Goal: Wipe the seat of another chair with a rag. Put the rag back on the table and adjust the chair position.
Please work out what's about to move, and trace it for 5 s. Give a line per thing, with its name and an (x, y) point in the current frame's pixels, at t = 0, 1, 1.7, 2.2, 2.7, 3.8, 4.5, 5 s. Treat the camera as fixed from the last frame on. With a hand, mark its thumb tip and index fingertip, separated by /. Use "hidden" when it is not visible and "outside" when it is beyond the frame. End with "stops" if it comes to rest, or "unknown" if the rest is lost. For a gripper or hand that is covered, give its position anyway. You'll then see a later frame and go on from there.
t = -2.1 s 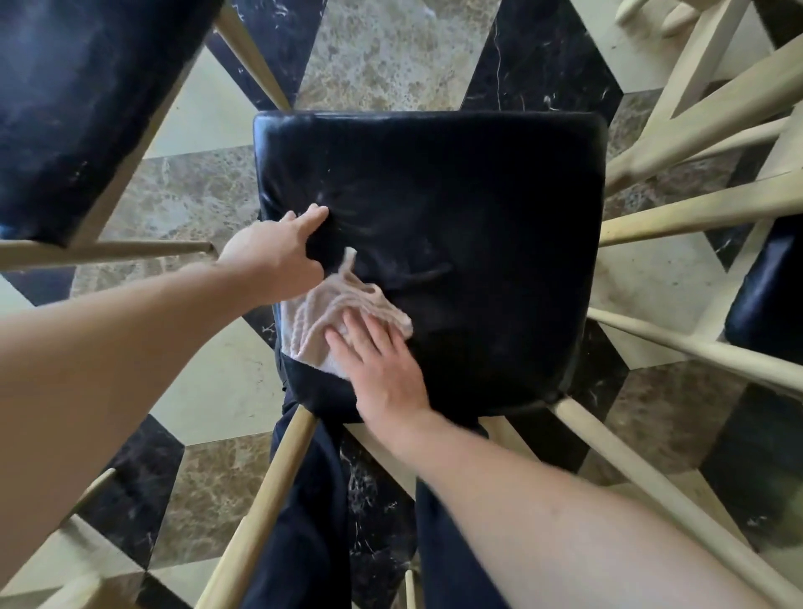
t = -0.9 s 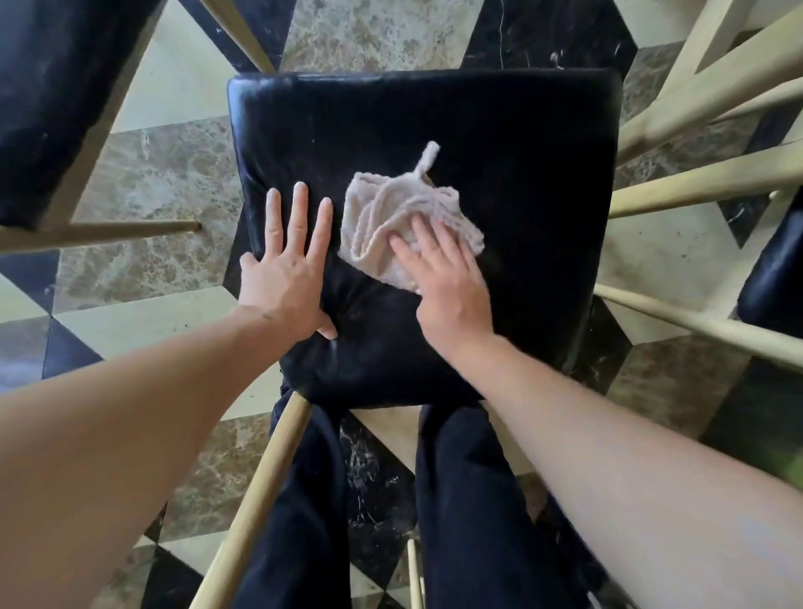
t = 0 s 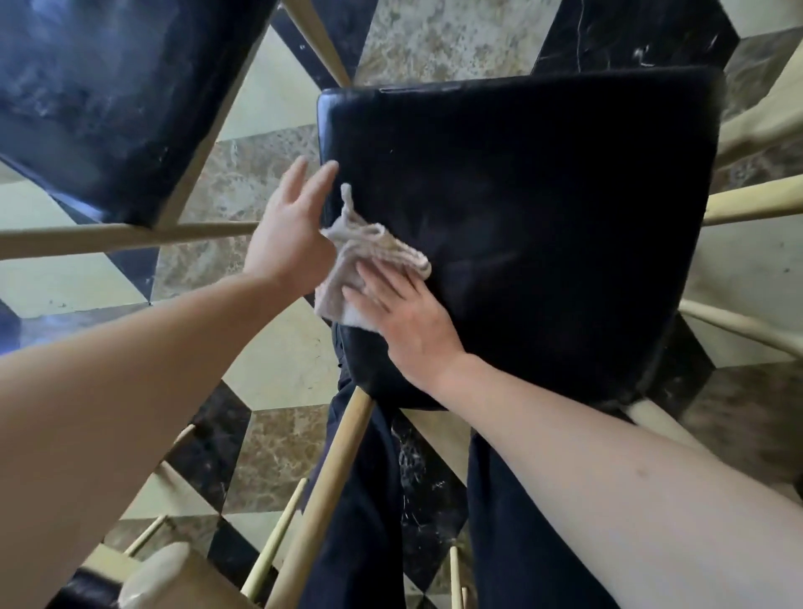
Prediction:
pale pinkish-white rag: (364, 266) (624, 275) (523, 89) (371, 219) (444, 379) (472, 207) (473, 314) (404, 223)
left hand: (307, 239)/(327, 161) (379, 286)/(379, 175) (370, 285)/(362, 181) (314, 155)/(321, 148) (388, 228)/(393, 169) (367, 232)/(396, 167) (424, 339)/(473, 273) (336, 176)/(384, 156)
right hand: (389, 321)/(354, 288) (684, 264)/(626, 274) (490, 159)/(512, 74) (388, 287)/(352, 247) (512, 402)/(464, 394) (452, 293)/(465, 219) (502, 322)/(460, 339) (407, 319)/(454, 277)

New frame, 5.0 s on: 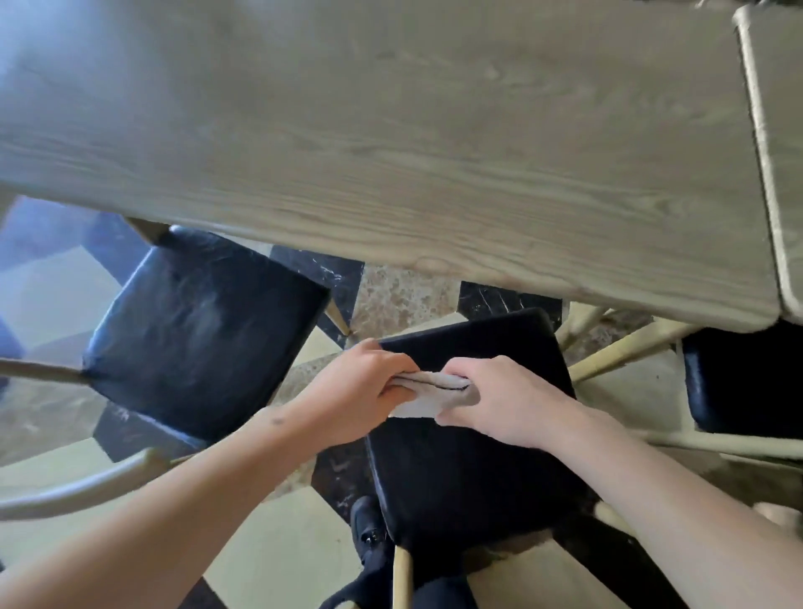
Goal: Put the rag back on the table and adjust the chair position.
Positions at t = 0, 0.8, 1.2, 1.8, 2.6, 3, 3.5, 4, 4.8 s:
pale pinkish-white rag: (429, 393) (321, 116) (309, 179) stops
left hand: (411, 384)/(420, 376) (261, 97)/(279, 79) (236, 220)/(270, 208) (240, 261)/(273, 224) outside outside outside outside outside
right hand: (438, 415)/(447, 403) (350, 97)/(335, 88) (357, 241)/(339, 211) (302, 260)/(315, 218) outside/(19, 522) outside outside (8, 476)/(86, 483) (89, 448)/(122, 473)

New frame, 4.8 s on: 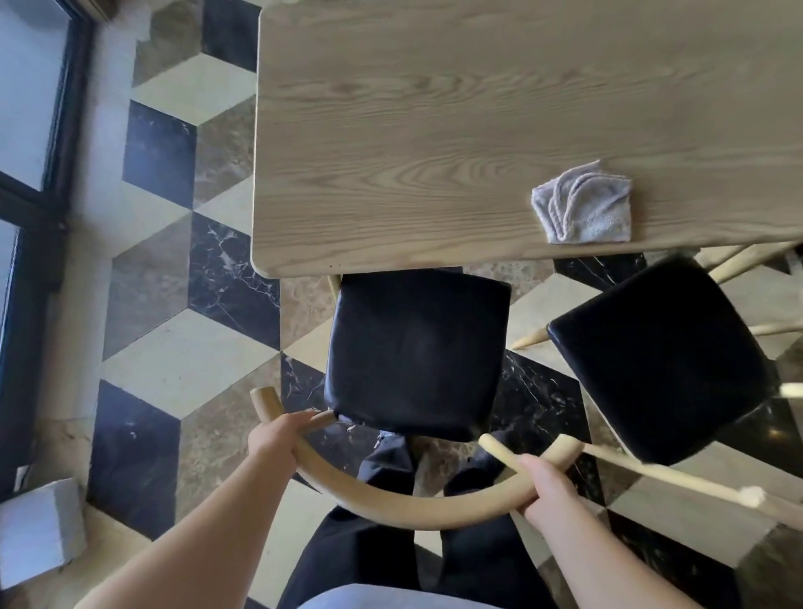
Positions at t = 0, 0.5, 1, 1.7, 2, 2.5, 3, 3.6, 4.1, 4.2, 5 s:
wooden chair with black seat: (661, 359) (661, 359) (661, 359) (661, 359) (661, 359) (661, 359) (661, 359) (681, 363) (683, 357) (689, 356) (692, 302)
wooden chair with black seat: (418, 352) (421, 348) (433, 325) (432, 312) (431, 313) (454, 306) stops
left hand: (319, 413)/(300, 425) (310, 420)/(297, 415) (348, 391)/(333, 388) (350, 342)/(335, 343) (352, 336)/(335, 342) (462, 356)/(441, 382) (743, 483)/(645, 484) (797, 461)/(746, 492) (783, 487)/(778, 497) (785, 486)/(778, 496) (685, 358)/(669, 358)
right hand: (510, 454)/(520, 467) (524, 450)/(531, 452) (555, 367)/(570, 371) (548, 322)/(559, 316) (546, 318)/(551, 315) (668, 351)/(670, 345) outside outside outside outside outside

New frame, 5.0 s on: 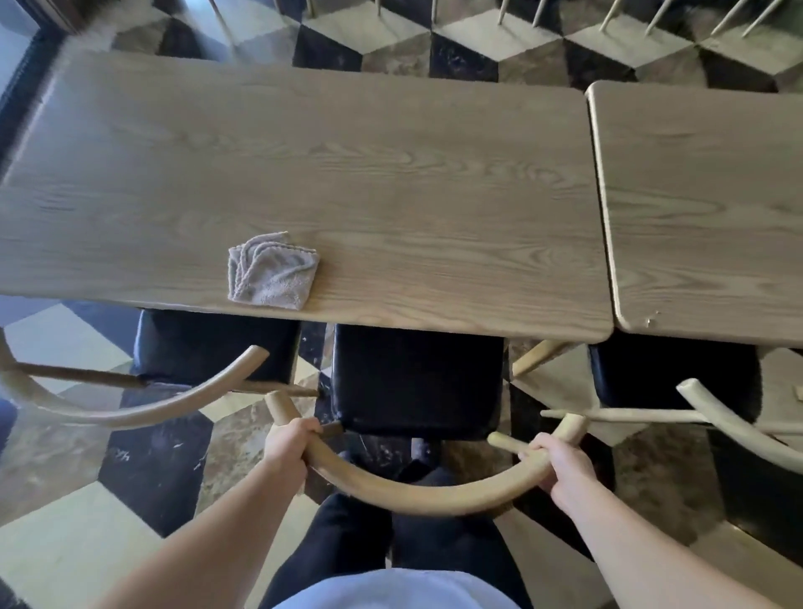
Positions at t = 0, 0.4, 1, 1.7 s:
wooden chair with black seat: (418, 374) (414, 362) (412, 361) (395, 367)
left hand: (317, 426)/(304, 424) (313, 391)/(301, 386) (318, 382)/(305, 381) (272, 441)/(262, 402)
right hand: (527, 443)/(536, 446) (514, 421)/(527, 423) (510, 415)/(522, 418) (488, 422)/(497, 443)

